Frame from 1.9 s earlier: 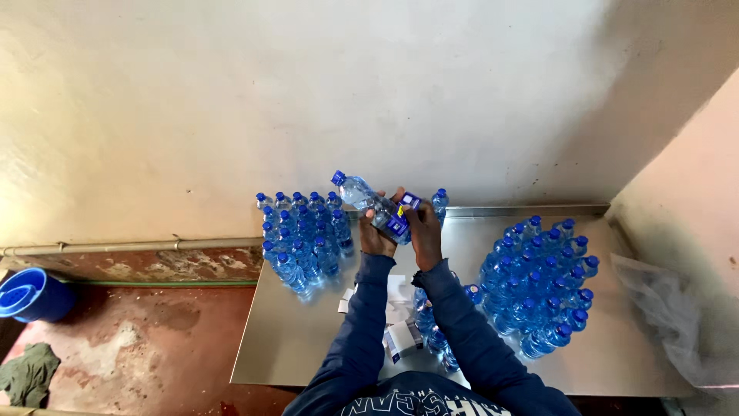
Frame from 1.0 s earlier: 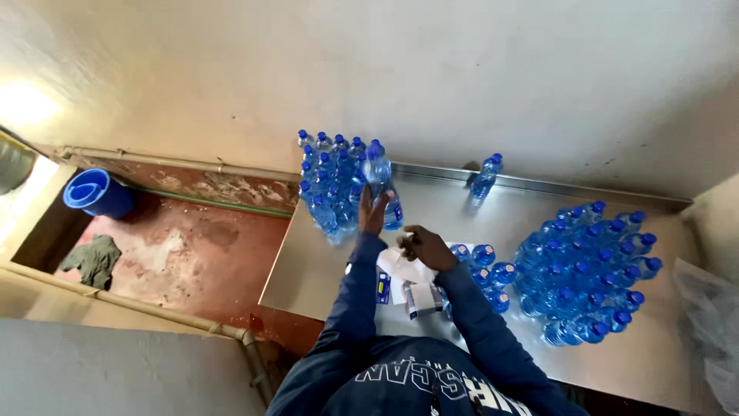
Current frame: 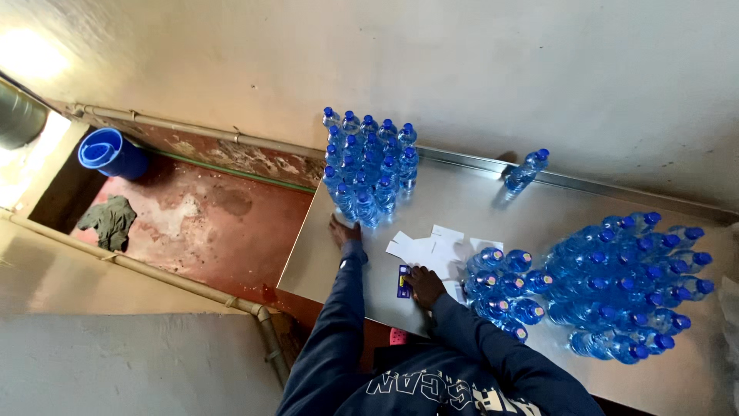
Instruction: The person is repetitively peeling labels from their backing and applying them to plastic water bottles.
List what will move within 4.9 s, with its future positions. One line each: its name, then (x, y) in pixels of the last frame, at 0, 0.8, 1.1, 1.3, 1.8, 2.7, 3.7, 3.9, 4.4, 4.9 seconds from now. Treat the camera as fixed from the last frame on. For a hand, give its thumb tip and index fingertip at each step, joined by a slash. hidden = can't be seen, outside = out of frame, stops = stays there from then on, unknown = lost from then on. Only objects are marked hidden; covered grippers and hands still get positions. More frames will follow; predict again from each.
blue and yellow bottle label: (404, 281) (402, 274) (423, 248) (441, 231) (456, 226) (494, 228) (506, 230) (500, 222) (457, 199) (478, 202)
left hand: (360, 215)/(327, 203) (366, 203)/(340, 197) (370, 204)/(344, 198) (369, 209)/(344, 201) (451, 211)/(448, 202) (479, 204)/(480, 195) (487, 213)/(492, 211) (489, 214)/(492, 215) (435, 190)/(436, 189) (467, 192)/(467, 192)
right hand: (411, 295)/(405, 279) (404, 278)/(412, 280) (423, 252)/(425, 263) (440, 236)/(438, 247) (456, 227)/(453, 240) (507, 213)/(502, 214) (514, 211)/(506, 209) (502, 211)/(489, 203) (497, 201)/(488, 203) (474, 217)/(488, 195)

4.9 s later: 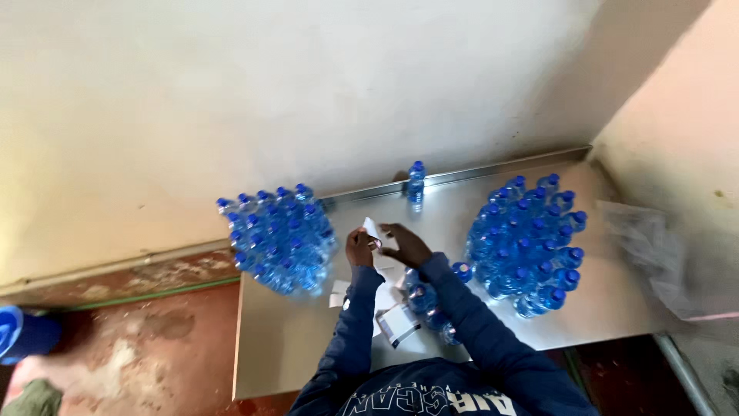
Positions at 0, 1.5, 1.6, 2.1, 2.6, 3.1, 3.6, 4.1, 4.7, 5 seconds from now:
clear water bottle with blue cap: (416, 184) (421, 195) (421, 198) (419, 205) (421, 210) (425, 212) (424, 220) (419, 219) (339, 294) (260, 321)
blue and yellow bottle label: (372, 231) (440, 224) (435, 231) (430, 237) (431, 241) (439, 239) (431, 243) (425, 243) (356, 301) hidden
left hand: (364, 225)/(366, 224) (428, 217)/(412, 171) (429, 225)/(411, 173) (432, 233)/(405, 181) (433, 236)/(408, 184) (434, 238)/(411, 185) (421, 232)/(414, 189) (414, 216)/(409, 189) (357, 282)/(328, 265) (285, 295)/(253, 300)
right hand: (376, 244)/(381, 220) (441, 212)/(446, 221) (435, 220)/(442, 229) (430, 226)/(438, 232) (432, 229)/(440, 234) (436, 244)/(444, 230) (441, 237)/(448, 227) (417, 245)/(437, 215) (383, 323)/(378, 319) (382, 347)/(378, 330)

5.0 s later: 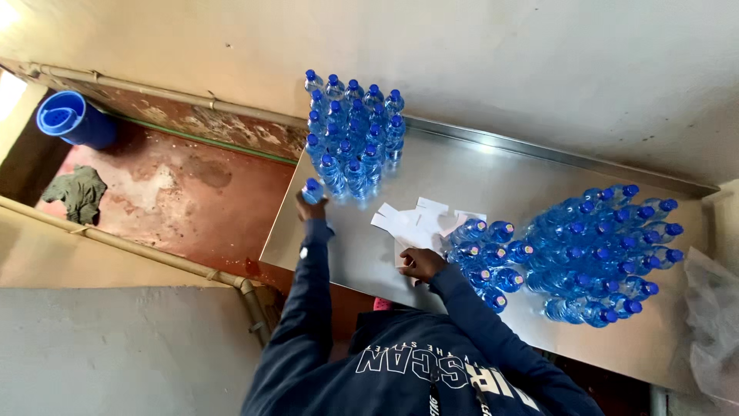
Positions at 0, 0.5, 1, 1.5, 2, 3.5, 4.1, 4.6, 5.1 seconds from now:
clear water bottle with blue cap: (313, 194) (314, 167) (319, 161) stops
blue and yellow bottle label: hidden hidden (385, 219) (395, 211) (432, 182) (467, 164) (446, 167) (402, 156) (416, 172)
left hand: (333, 184)/(303, 175) (330, 172)/(295, 157) (359, 216)/(351, 216) (395, 200)/(393, 196) (438, 170)/(438, 166) (470, 166)/(467, 167) (438, 162)/(438, 159) (392, 152)/(392, 150) (411, 162)/(409, 163)
right hand: (398, 270)/(399, 254) (391, 234)/(393, 221) (381, 225)/(384, 224) (398, 211)/(400, 202) (430, 177)/(426, 178) (469, 161)/(463, 157) (466, 160)/(458, 157) (461, 167)/(458, 164) (433, 157)/(429, 157)

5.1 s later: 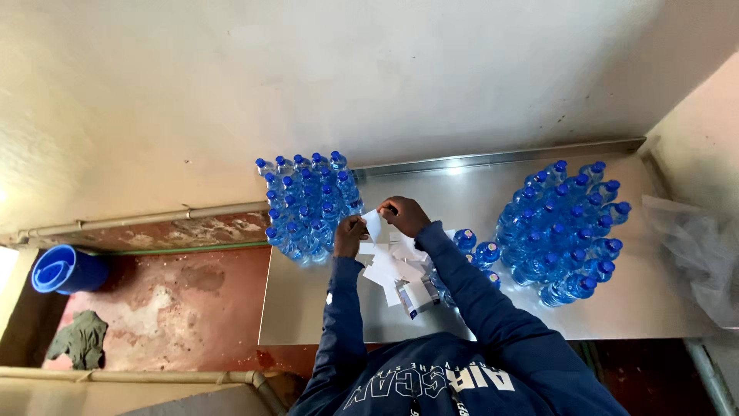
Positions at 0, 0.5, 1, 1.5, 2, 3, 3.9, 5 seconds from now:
clear water bottle with blue cap: hidden hidden hidden hidden hidden (407, 155) (386, 158) (384, 173)
blue and yellow bottle label: (372, 224) (376, 224) (363, 223) (368, 203) (539, 220) (461, 155) (420, 167) (417, 184)
left hand: (365, 217)/(364, 218) (368, 217)/(368, 217) (354, 219)/(356, 213) (361, 200)/(364, 200) (506, 190)/(501, 183) (408, 162)/(406, 144) (423, 183)/(395, 148) (394, 179)/(389, 148)
right hand: (380, 207)/(378, 207) (380, 210)/(381, 212) (381, 212)/(388, 213) (404, 228)/(396, 200) (545, 218)/(546, 214) (461, 156)/(464, 153) (425, 165)/(432, 156) (423, 173)/(425, 169)

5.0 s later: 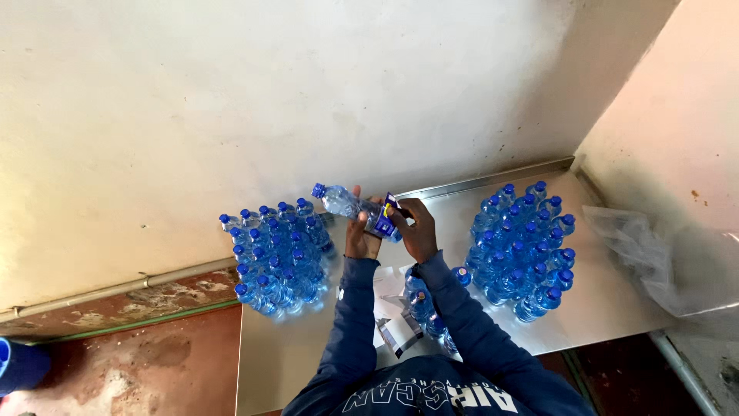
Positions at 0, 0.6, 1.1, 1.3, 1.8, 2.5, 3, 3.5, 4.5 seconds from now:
clear water bottle with blue cap: (356, 210) (339, 250) (289, 331) (258, 342) (263, 330) (268, 325) stops
blue and yellow bottle label: (387, 216) (362, 261) hidden hidden hidden hidden hidden hidden hidden
white label backing paper: hidden hidden hidden hidden (383, 291) (375, 286) (372, 280) stops
left hand: (365, 215)/(356, 187) (342, 251)/(347, 229) (304, 309)/(281, 318) (272, 320)/(246, 334) (288, 320)/(249, 331) (391, 336)/(370, 297) (382, 334)/(355, 305) (392, 347)/(389, 330) (399, 361)/(394, 359)
right hand: (391, 206)/(392, 202) (366, 244)/(362, 236) (369, 345)/(371, 317) (374, 338)/(380, 299) (384, 317)/(381, 315) (378, 323)/(380, 301) (393, 320)/(388, 303) (403, 352)/(399, 336) (403, 356)/(399, 330)

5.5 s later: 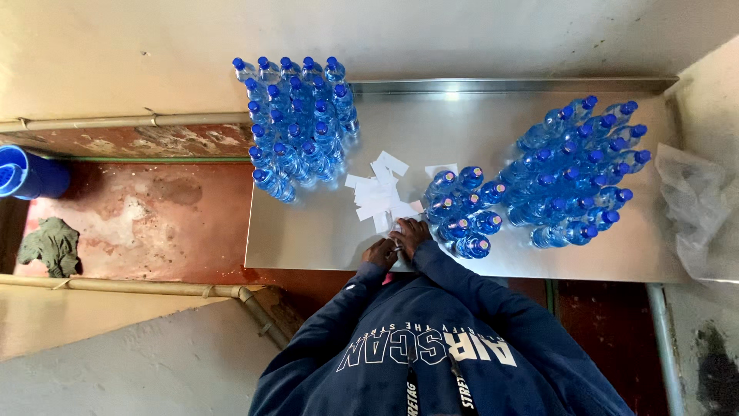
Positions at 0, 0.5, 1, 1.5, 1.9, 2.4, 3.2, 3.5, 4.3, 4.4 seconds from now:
blue and yellow bottle label: hidden (356, 240) (365, 239) (362, 236) (361, 224) (386, 187) (414, 161) (411, 159) (391, 159) (394, 163)
left hand: (400, 247)/(395, 244) (346, 233)/(340, 231) (345, 233)/(348, 235) (342, 227)/(344, 230) (346, 221)/(346, 219) (392, 201)/(376, 185) (402, 162)/(403, 161) (411, 158)/(408, 159) (380, 155)/(381, 155) (383, 156)/(383, 155)
right hand: (398, 243)/(386, 229) (404, 250)/(401, 237) (391, 244)/(394, 231) (388, 238)/(391, 232) (380, 227)/(381, 232) (395, 181)/(395, 181) (426, 149)/(419, 149) (414, 156)/(403, 153) (411, 143)/(407, 138) (407, 136)/(401, 137)

